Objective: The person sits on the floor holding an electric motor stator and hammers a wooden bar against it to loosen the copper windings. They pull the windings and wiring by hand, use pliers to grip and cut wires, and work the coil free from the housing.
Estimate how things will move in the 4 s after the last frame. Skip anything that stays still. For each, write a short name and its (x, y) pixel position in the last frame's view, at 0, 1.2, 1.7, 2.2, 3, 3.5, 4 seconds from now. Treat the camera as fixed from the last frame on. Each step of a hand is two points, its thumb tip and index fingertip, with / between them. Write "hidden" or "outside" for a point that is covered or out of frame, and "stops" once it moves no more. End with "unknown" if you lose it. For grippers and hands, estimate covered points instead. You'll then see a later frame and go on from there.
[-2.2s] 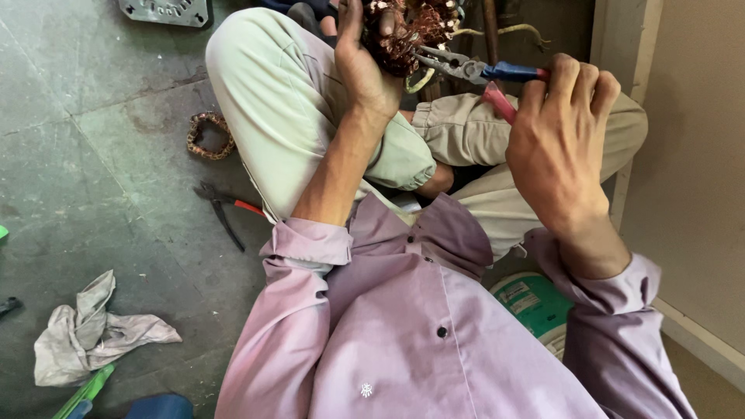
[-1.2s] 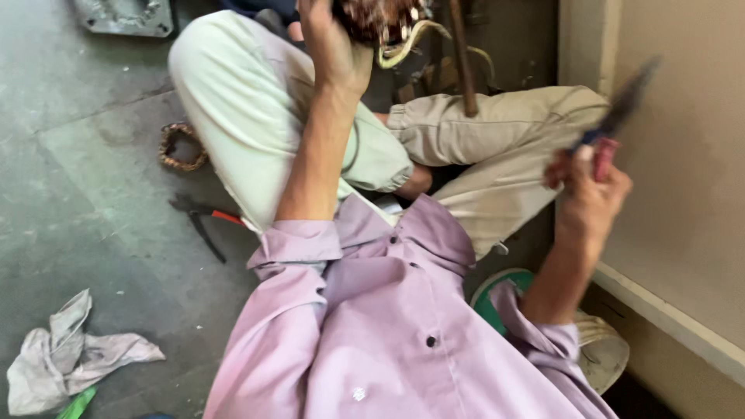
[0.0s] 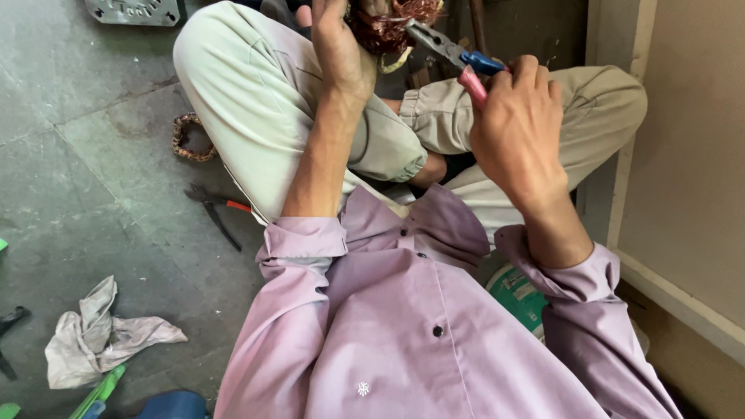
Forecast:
copper winding bundle with pale cord: (393, 21) (354, 8) (380, 18) (404, 26) (411, 38) (456, 52) (453, 69)
pliers with red and blue handles: (461, 58) (394, 109) (462, 83) (461, 83) (494, 97) (568, 63) (519, 167)
right hand: (470, 89)/(493, 90) (406, 141)/(410, 167) (475, 116)/(492, 105) (472, 130)/(466, 134) (488, 130)/(469, 145) (551, 88)/(528, 104) (536, 207)/(518, 204)

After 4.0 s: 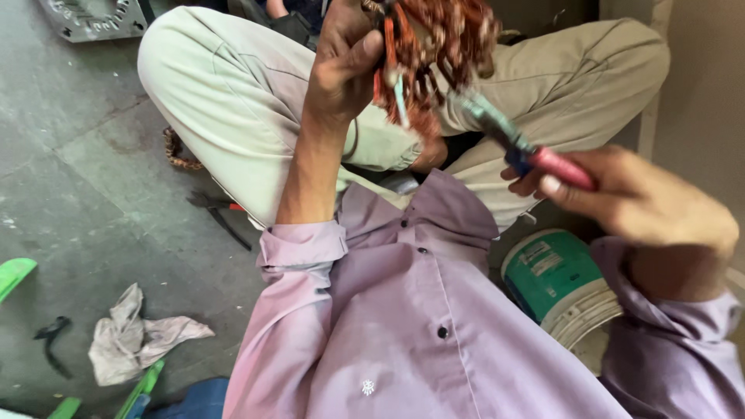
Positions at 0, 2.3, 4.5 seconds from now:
copper winding bundle with pale cord: (433, 47) hidden (383, 52)
pliers with red and blue handles: (518, 147) (454, 103) (464, 141)
right hand: (538, 190)/(520, 186) (467, 155)/(459, 144) (470, 178)/(471, 163)

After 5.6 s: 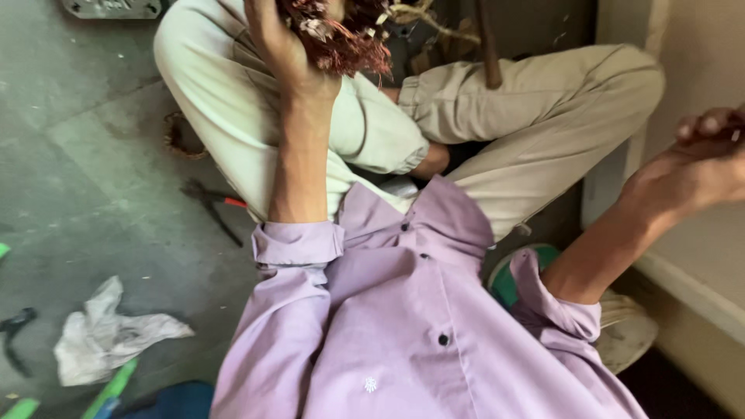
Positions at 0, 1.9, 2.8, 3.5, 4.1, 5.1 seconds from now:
copper winding bundle with pale cord: (338, 33) hidden (22, 144) outside (3, 124) hidden
pliers with red and blue handles: (731, 130) outside (509, 8) outside outside outside
right hand: outside/(732, 104) outside outside/(504, 17) outside/(515, 9) outside/(505, 12) outside/(506, 7)

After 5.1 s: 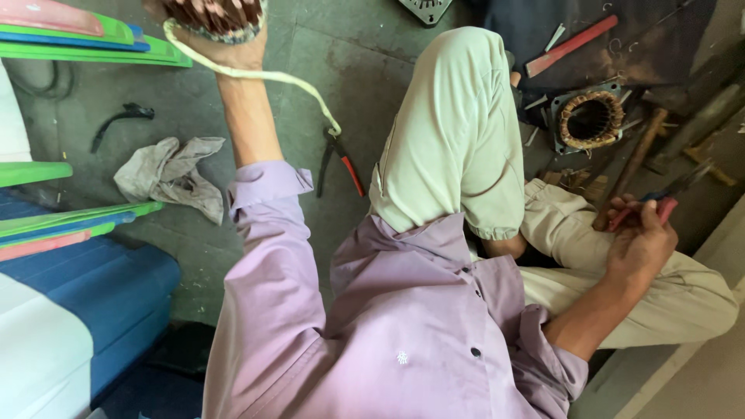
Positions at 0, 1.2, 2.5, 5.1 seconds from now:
copper winding bundle with pale cord: hidden (296, 31) (317, 48) (579, 125)
pliers with red and blue handles: (658, 200) (655, 202) (639, 211) hidden
small copper wire ring: hidden hidden (274, 68) (317, 67)
right hand: (653, 203)/(638, 203) (652, 204)/(637, 205) (673, 209)/(627, 207) unknown

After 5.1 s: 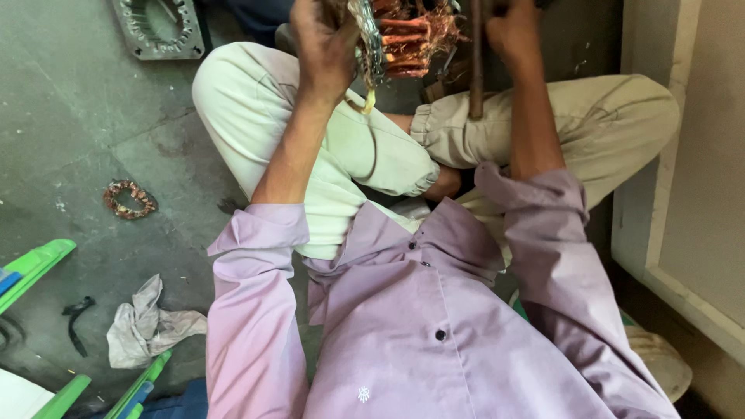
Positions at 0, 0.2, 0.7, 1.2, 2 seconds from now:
copper winding bundle with pale cord: (398, 37) (397, 31) (396, 50) (405, 59) hidden
thin dark metal bar: hidden hidden (478, 57) (439, 45) (469, 50)
left hand: (359, 6)/(352, 9) outside/(360, 5) (386, 45)/(371, 7) (385, 57)/(384, 48) unknown

